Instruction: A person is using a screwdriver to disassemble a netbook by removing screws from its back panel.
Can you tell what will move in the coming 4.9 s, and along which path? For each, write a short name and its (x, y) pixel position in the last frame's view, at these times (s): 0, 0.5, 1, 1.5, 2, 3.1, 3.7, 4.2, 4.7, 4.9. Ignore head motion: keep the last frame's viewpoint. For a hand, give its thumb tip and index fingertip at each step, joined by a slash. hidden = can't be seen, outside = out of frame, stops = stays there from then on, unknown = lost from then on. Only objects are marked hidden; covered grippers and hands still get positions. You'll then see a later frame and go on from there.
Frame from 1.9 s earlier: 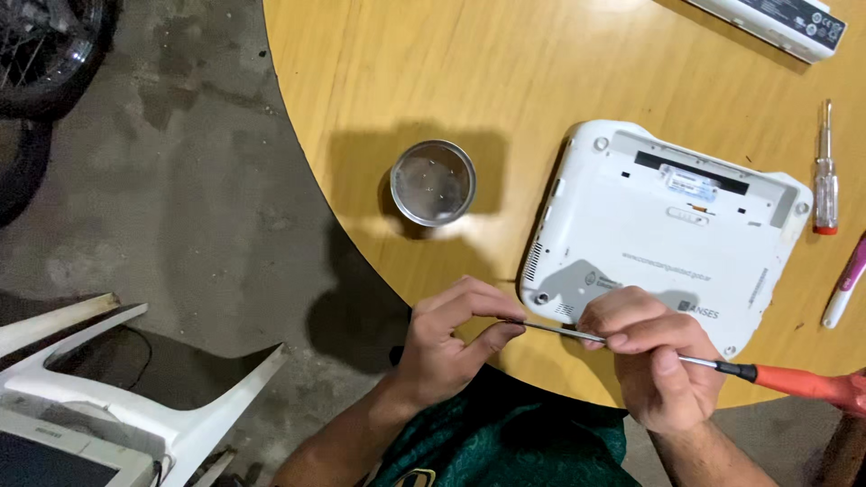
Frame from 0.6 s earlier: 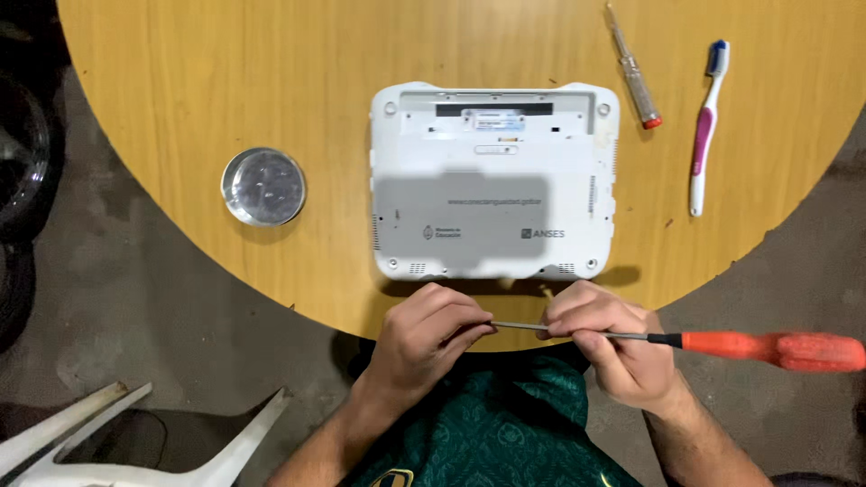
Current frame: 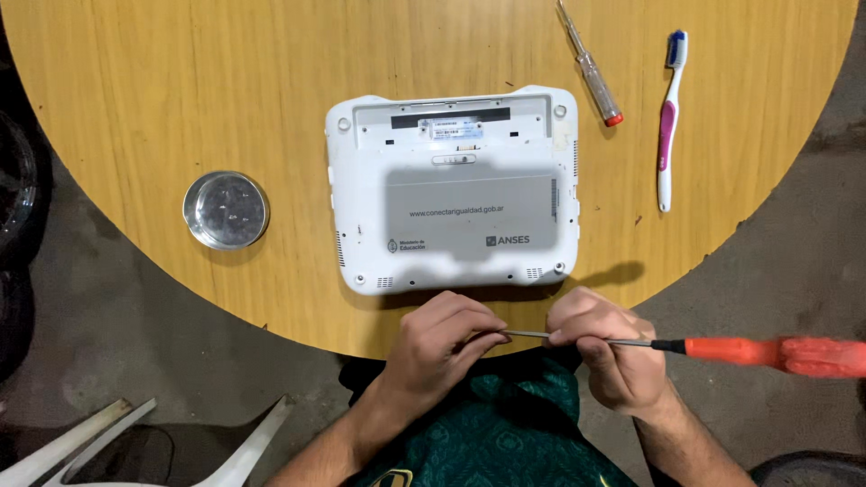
long red-handled screwdriver: (694, 348) (737, 352) (684, 331) (626, 346) (577, 333) (579, 309) (589, 316) (585, 333) (571, 339) (590, 347)
tiny dark screw: (503, 331) (522, 314) (512, 281) (506, 282) hidden hidden hidden hidden hidden hidden
left hand: (509, 337)/(502, 327) (545, 371)/(520, 285) (450, 279)/(453, 261) (430, 279)/(451, 264) (565, 339)/(568, 309) (562, 313)/(580, 307) (547, 308)/(578, 306) (563, 314)/(590, 326) (580, 302)/(573, 333) (567, 322)/(586, 343)
right hand: (587, 340)/(553, 341) (619, 332)/(590, 336) (582, 296)/(559, 299) (541, 304)/(535, 304) (539, 301)/(563, 311) (544, 287)/(539, 289) (632, 350)/(669, 348) (611, 369)/(620, 365) (584, 377)/(610, 365) (574, 390)/(633, 380)

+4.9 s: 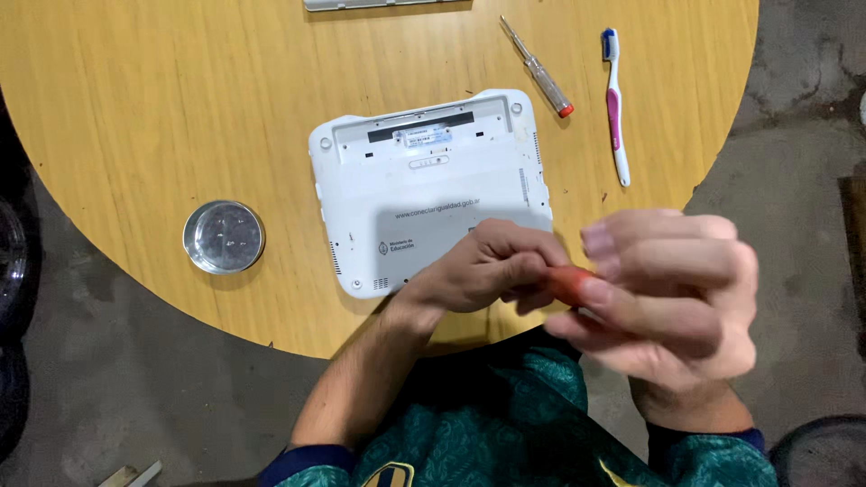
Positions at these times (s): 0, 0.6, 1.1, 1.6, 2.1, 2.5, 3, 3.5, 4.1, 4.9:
long red-handled screwdriver: (563, 283) (567, 275) (700, 326) (401, 226) (249, 185) (253, 187) (259, 191) (265, 191) (330, 158) (530, 163)
tiny dark screw: hidden hidden hidden hidden hidden hidden hidden (167, 239) (244, 266) (377, 238)
left hand: (541, 266)/(564, 291) (525, 244)/(565, 271) (470, 345)/(473, 305) (280, 290)/(294, 275) (188, 258)/(160, 253) (201, 259)/(164, 245) (215, 258)/(168, 244) (219, 257)/(173, 242) (255, 266)/(256, 253) (357, 244)/(349, 238)
right hand: (553, 316)/(596, 292) (551, 291)/(610, 280) (804, 337)/(776, 317) (334, 262)/(331, 267) (201, 206)/(207, 218) (205, 206)/(214, 220) (207, 208)/(215, 221) (212, 210)/(216, 223) (306, 188)/(298, 216) (480, 183)/(454, 205)

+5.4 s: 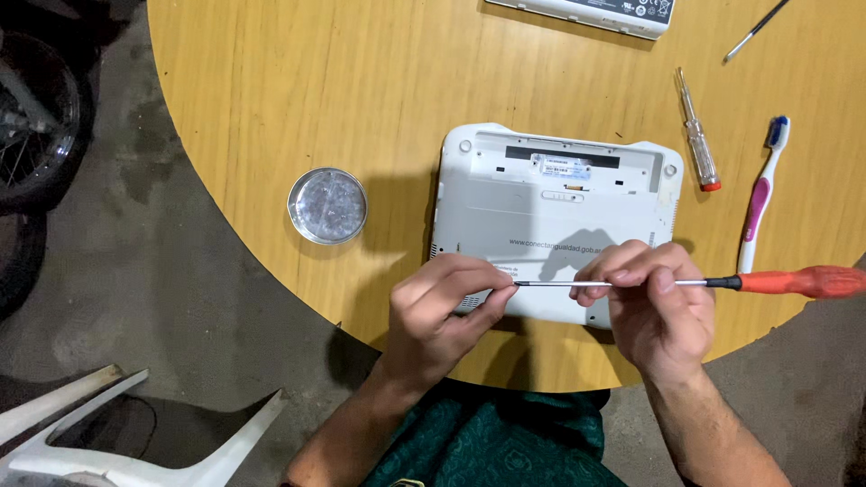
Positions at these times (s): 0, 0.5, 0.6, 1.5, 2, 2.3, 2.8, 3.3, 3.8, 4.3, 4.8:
long red-handled screwdriver: (747, 283) (759, 292) (761, 287) (629, 129) (558, 96) (569, 100) (552, 101) (531, 105) (526, 96) (530, 94) (531, 86)
tiny dark screw: (516, 283) (518, 291) (514, 287) (475, 153) hidden hidden hidden hidden hidden hidden hidden
left hand: (510, 285)/(502, 281) (518, 296)/(510, 284) (522, 293)/(510, 279) (489, 262)/(476, 229) (517, 145)/(489, 86) (534, 126)/(531, 97) (534, 127)/(535, 112) (510, 132)/(518, 88) (508, 125)/(514, 137) (510, 127)/(513, 126) (503, 142)/(506, 138)
right hand: (658, 275)/(623, 284) (656, 285)/(623, 293) (660, 280)/(622, 287) (541, 127)/(525, 148) (484, 132)/(513, 133) (498, 133)/(518, 159) (499, 146)/(507, 150) (488, 155)/(505, 159) (489, 155)/(507, 146) (480, 162)/(493, 121) (506, 77)/(565, 61)

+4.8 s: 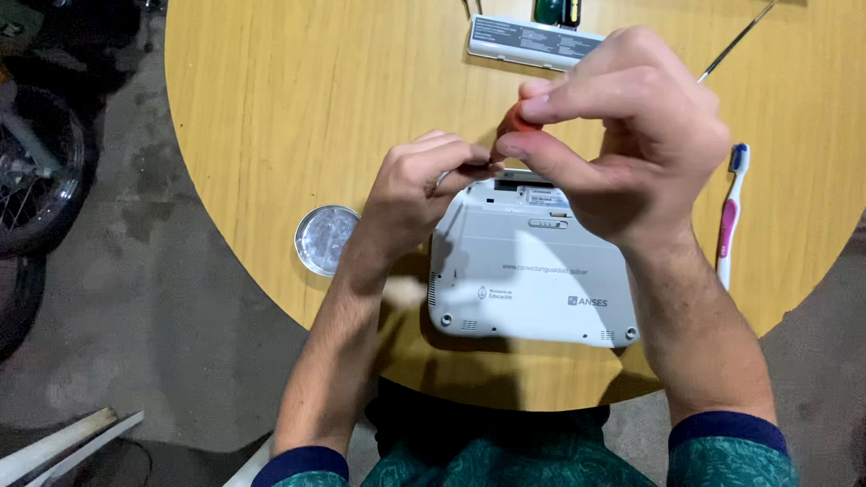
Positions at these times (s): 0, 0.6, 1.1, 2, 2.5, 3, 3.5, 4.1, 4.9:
long red-handled screwdriver: (513, 127) (519, 144) (459, 234) (439, 175) (448, 183) (432, 195) (479, 177) (707, 236) (842, 234)
tiny dark screw: hidden hidden hidden (318, 220) (318, 220) (320, 221) (334, 252) (491, 273) (616, 263)
left hand: (492, 174)/(495, 170) (490, 177)/(495, 167) (348, 282)/(310, 248) (322, 257)/(286, 237) (322, 253)/(312, 242) (321, 254)/(297, 242) (332, 270)/(284, 246) (488, 276)/(481, 264) (629, 261)/(621, 248)
right hand: (491, 122)/(538, 109) (495, 151)/(547, 112) (403, 239)/(403, 243) (402, 163)/(413, 201) (412, 167)/(424, 197) (395, 183)/(410, 210) (453, 158)/(448, 203) (693, 215)/(644, 252) (792, 234)/(753, 247)

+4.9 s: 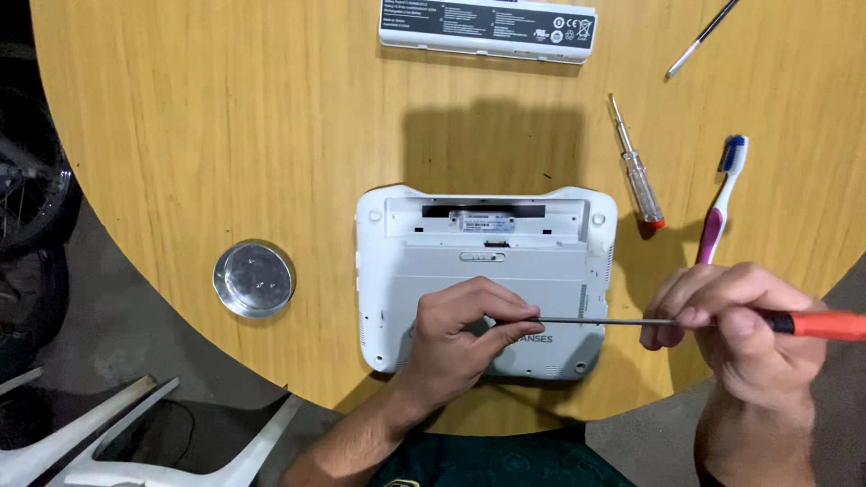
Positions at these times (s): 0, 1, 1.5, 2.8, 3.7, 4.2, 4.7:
long red-handled screwdriver: (792, 323) outside (764, 234) (710, 226) (736, 281) (754, 290) (715, 307)
tiny dark screw: (536, 319) (624, 284) (586, 225) hidden hidden hidden hidden
left hand: (540, 329)/(531, 315) (603, 354)/(557, 243) (546, 325)/(545, 284) (671, 251)/(678, 244) (688, 326)/(737, 249) (710, 281)/(767, 266) (721, 263)/(656, 290)
right hand: (729, 315)/(687, 320) (749, 300)/(701, 294) (627, 218)/(615, 221) (613, 207)/(628, 219) (778, 308)/outside (761, 327)/(843, 315) (743, 341)/(802, 353)

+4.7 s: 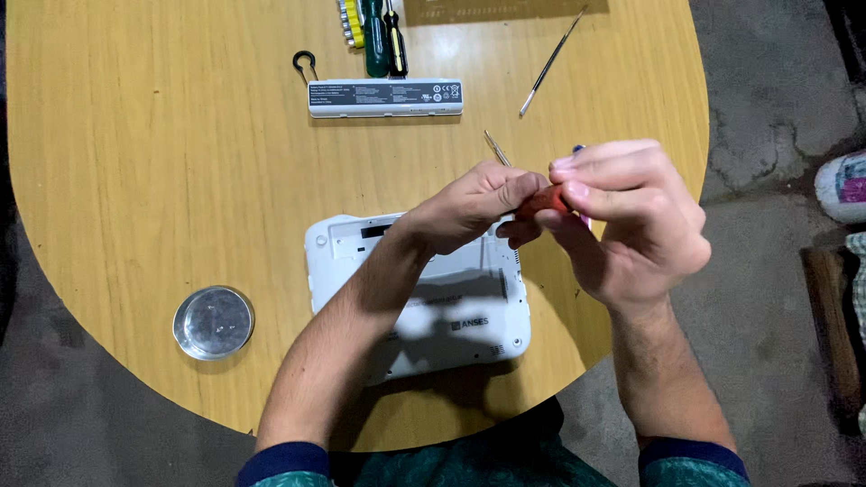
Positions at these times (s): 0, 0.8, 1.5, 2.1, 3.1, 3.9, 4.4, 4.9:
long red-handled screwdriver: (539, 204) (542, 331) (264, 283) (250, 265) (465, 242) (606, 279) (627, 298) (631, 308)
tiny dark screw: hidden hidden hidden (161, 319) (318, 329) (427, 316) (440, 322) (438, 325)
left hand: (535, 179)/(521, 223) (422, 337)/(438, 351) (192, 366)/(131, 364) (228, 341)/(137, 337) (320, 335)/(314, 330) (427, 317)/(428, 315) (434, 318)/(436, 320) (434, 326)/(438, 324)
right hand: (545, 206)/(573, 201) (575, 335)/(605, 296) (217, 311)/(221, 314) (209, 281)/(213, 287) (440, 249)/(424, 268) (575, 276)/(549, 289) (587, 298)/(560, 303) (596, 306)/(564, 312)

